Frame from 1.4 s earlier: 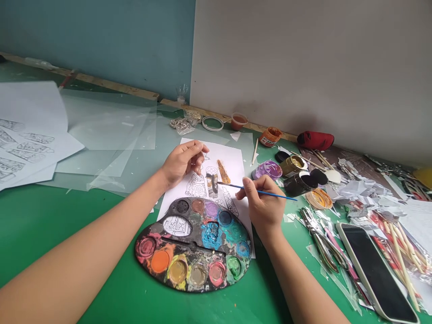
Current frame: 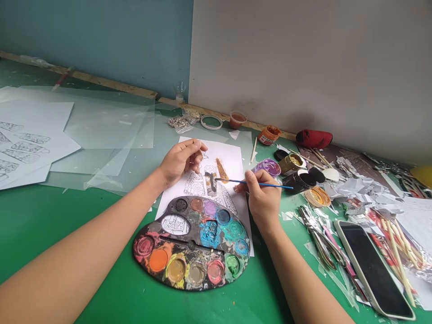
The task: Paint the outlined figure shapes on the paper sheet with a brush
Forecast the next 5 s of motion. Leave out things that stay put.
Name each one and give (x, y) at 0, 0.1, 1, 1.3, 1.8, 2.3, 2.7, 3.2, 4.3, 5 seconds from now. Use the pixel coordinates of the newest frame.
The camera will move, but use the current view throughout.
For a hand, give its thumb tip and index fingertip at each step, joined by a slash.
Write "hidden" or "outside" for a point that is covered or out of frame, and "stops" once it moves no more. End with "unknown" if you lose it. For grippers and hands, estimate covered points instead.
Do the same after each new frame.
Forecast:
blue-handled paintbrush: (254, 184) (254, 184) (252, 184) (253, 182) (255, 181) (252, 186) (255, 188) (256, 196) (250, 193) (243, 193)
left hand: (204, 143)/(204, 152) (204, 143)/(204, 152) (205, 142)/(204, 151) (204, 142)/(204, 151) (199, 137)/(200, 147) stops
right hand: (246, 171)/(248, 187) (245, 171)/(247, 188) (243, 171)/(246, 186) (244, 170)/(246, 185) (248, 169)/(247, 181) (240, 179)/(240, 185) (241, 183)/(243, 188) (237, 190)/(249, 195) (231, 186)/(239, 190) (225, 188)/(234, 193)

